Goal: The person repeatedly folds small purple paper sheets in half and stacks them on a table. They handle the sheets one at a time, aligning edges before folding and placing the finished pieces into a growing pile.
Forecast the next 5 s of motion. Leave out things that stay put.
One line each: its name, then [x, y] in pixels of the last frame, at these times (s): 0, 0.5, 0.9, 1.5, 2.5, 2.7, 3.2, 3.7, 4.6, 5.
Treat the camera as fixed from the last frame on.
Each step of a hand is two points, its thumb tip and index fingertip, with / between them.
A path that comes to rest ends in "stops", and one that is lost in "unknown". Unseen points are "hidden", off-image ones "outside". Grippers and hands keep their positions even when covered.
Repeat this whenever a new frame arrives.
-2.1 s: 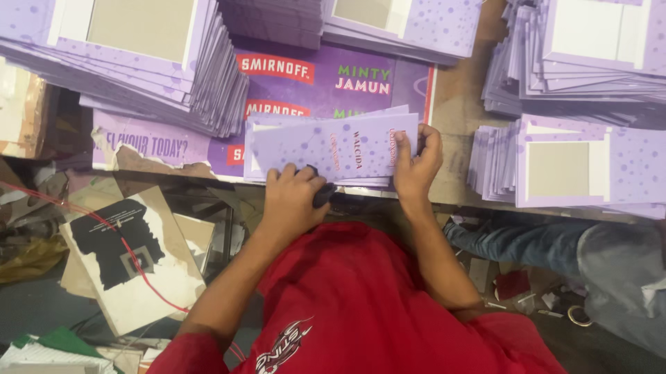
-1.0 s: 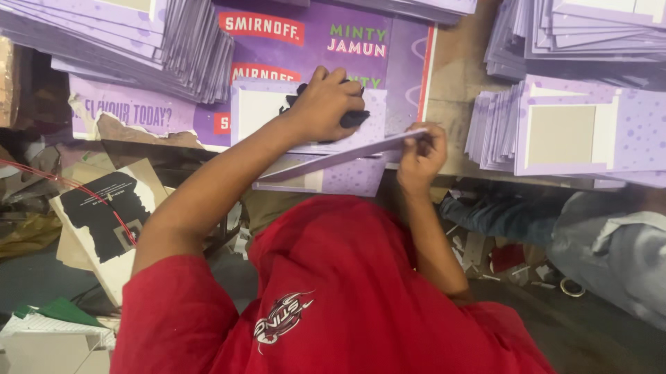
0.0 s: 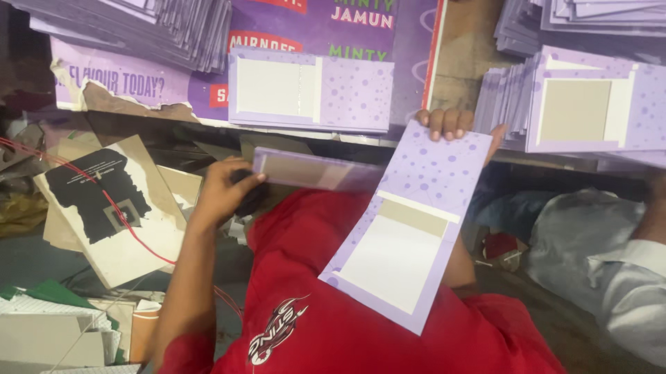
black cloth: [248, 197] [231, 114] [250, 187] [386, 115] [474, 31] stops
purple dotted card with white and tan panel: [409, 221] [400, 175] [354, 122] [317, 91] [335, 87] [316, 92] [305, 92] [313, 93] stops
purple dotted card with tan panel: [317, 171] [293, 69] [259, 22] stops
left hand: [264, 177]/[260, 172] [249, 107]/[221, 98] [270, 144]/[274, 134] [406, 102]/[393, 90] [383, 48]/[361, 52] [348, 59]/[318, 64] [348, 74]/[317, 63] [340, 76]/[339, 52] stops
right hand: [503, 124]/[461, 138] [523, 118]/[482, 116] [473, 72]/[441, 35] [402, 111]/[381, 104] [398, 120]/[389, 106] [370, 111]/[369, 96] [360, 91]/[394, 68] [366, 80]/[398, 49] [368, 71]/[398, 50] [370, 63]/[407, 36]

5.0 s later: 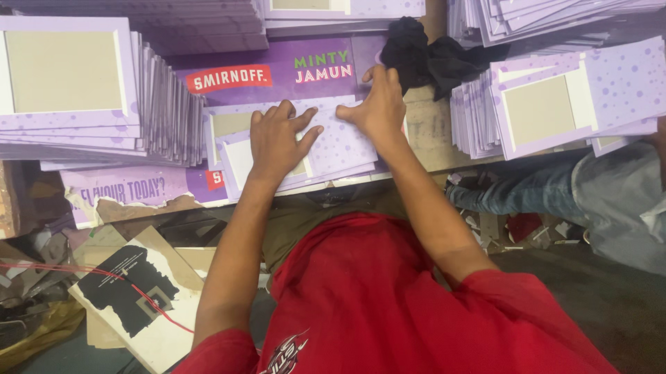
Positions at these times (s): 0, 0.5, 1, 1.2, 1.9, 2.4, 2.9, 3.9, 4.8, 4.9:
purple dotted card with white and tan panel: [299, 146] [298, 147] [297, 144] [297, 144] [298, 148] [298, 148] [299, 145] [307, 135] stops
left hand: [321, 130]/[314, 109] [321, 130]/[314, 109] [320, 129]/[313, 108] [321, 129]/[314, 108] [322, 131]/[314, 111] [322, 134]/[315, 112] [321, 131]/[311, 110] [320, 129]/[291, 102] stops
right hand: [342, 109]/[368, 78] [346, 135]/[372, 110] [342, 118]/[362, 101] [343, 113]/[362, 94] [353, 160]/[379, 138] [336, 102]/[361, 85] [341, 127]/[366, 103] [355, 105]/[350, 92] [357, 119]/[354, 99] [358, 118]/[354, 99]

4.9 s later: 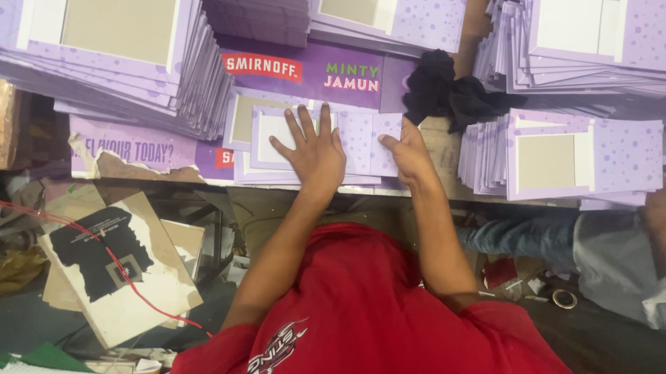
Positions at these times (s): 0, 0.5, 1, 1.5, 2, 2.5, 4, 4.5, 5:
purple dotted card with white and tan panel: [328, 141] [329, 142] [324, 138] [314, 139] [319, 132] [318, 137] [316, 133] [317, 135] [384, 80]
left hand: [338, 132]/[324, 105] [343, 118]/[323, 92] [342, 115]/[332, 90] [342, 116]/[324, 89] [326, 117]/[323, 90] [332, 133]/[323, 107] [316, 116]/[300, 106] [294, 147]/[300, 134] [359, 63]/[365, 15]
right hand: [380, 137]/[381, 119] [379, 140]/[383, 119] [379, 139]/[383, 119] [350, 172]/[373, 117] [365, 160]/[373, 129] [366, 159]/[373, 137] [361, 146]/[369, 123] [380, 125]/[369, 114] [418, 91]/[422, 79]

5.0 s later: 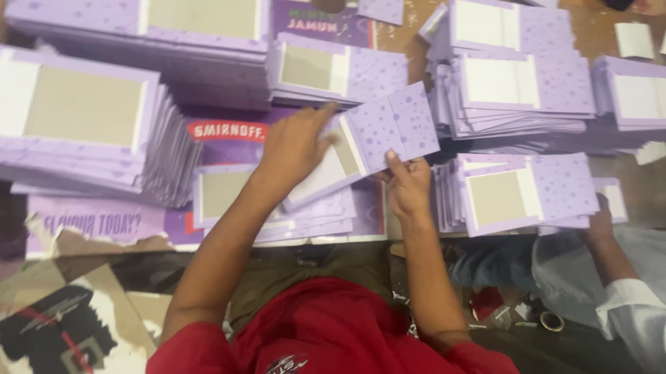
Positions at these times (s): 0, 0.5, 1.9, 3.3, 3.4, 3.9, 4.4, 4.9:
black cloth: [418, 151] [418, 151] [340, 201] [409, 194] stops
purple dotted card with white and tan panel: [359, 145] [366, 82] [354, 82] stops
purple dotted card with tan panel: [231, 194] [231, 194] [287, 204] [299, 204] [299, 203] [298, 204] [299, 207] [295, 202]
left hand: [336, 138]/[337, 99] [318, 192]/[317, 182] [291, 237]/[268, 173] [303, 229]/[294, 186] stops
right hand: [389, 152]/[392, 141] [393, 104]/[394, 106] [337, 189]/[342, 172] [337, 176]/[355, 160] [334, 178]/[355, 157] [329, 191]/[357, 159] [336, 219]/[362, 189] [329, 200]/[341, 179]

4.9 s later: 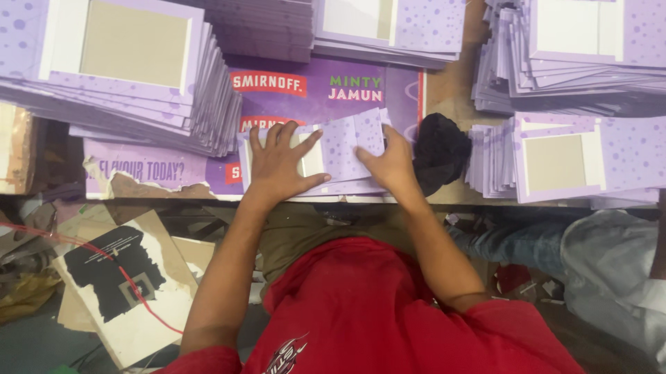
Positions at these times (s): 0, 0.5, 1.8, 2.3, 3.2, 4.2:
purple dotted card with tan panel: [321, 154] [320, 152] [328, 146] [327, 147] [327, 152] [412, 25]
left hand: [327, 181]/[317, 134] [325, 163]/[303, 123] [328, 151]/[307, 120] [332, 160]/[306, 123] [339, 184]/[317, 131] [338, 194]/[331, 161]
right hand: [357, 153]/[370, 131] [358, 147]/[357, 127] [365, 150]/[365, 133] [365, 150]/[365, 133] [365, 152]/[364, 134] [458, 52]/[456, 40]

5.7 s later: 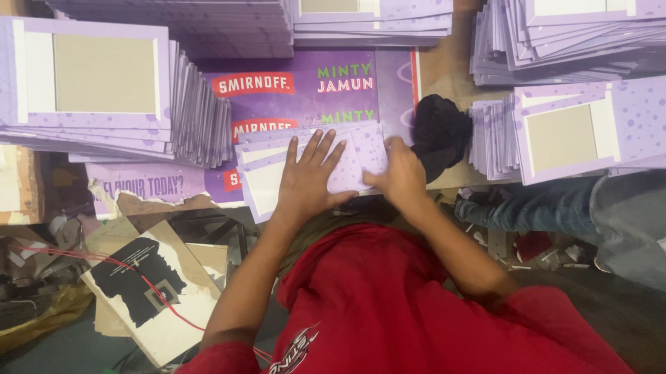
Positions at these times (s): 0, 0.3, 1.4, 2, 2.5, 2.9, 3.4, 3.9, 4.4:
black cloth: [441, 133] [441, 133] [441, 133] [441, 133] [441, 133] [431, 133] [299, 181] [409, 128] [413, 133]
purple dotted card with white panel: [315, 172] [315, 172] [301, 178] [317, 161] [310, 169] [306, 158] [311, 166] [307, 163] [306, 160]
left hand: [352, 196]/[340, 142] [351, 196]/[339, 143] [316, 153]/[307, 132] [335, 183]/[324, 142] [328, 204]/[321, 159] [320, 185]/[299, 136] [308, 192]/[285, 142] [321, 195]/[278, 137] [322, 189]/[279, 135]
right hand: [362, 173]/[385, 141] [355, 154]/[378, 131] [346, 190]/[353, 174] [344, 182]/[344, 173] [361, 168]/[363, 158] [413, 140]/[446, 108] [308, 192]/[308, 160] [413, 119]/[436, 109] [419, 119]/[433, 106]

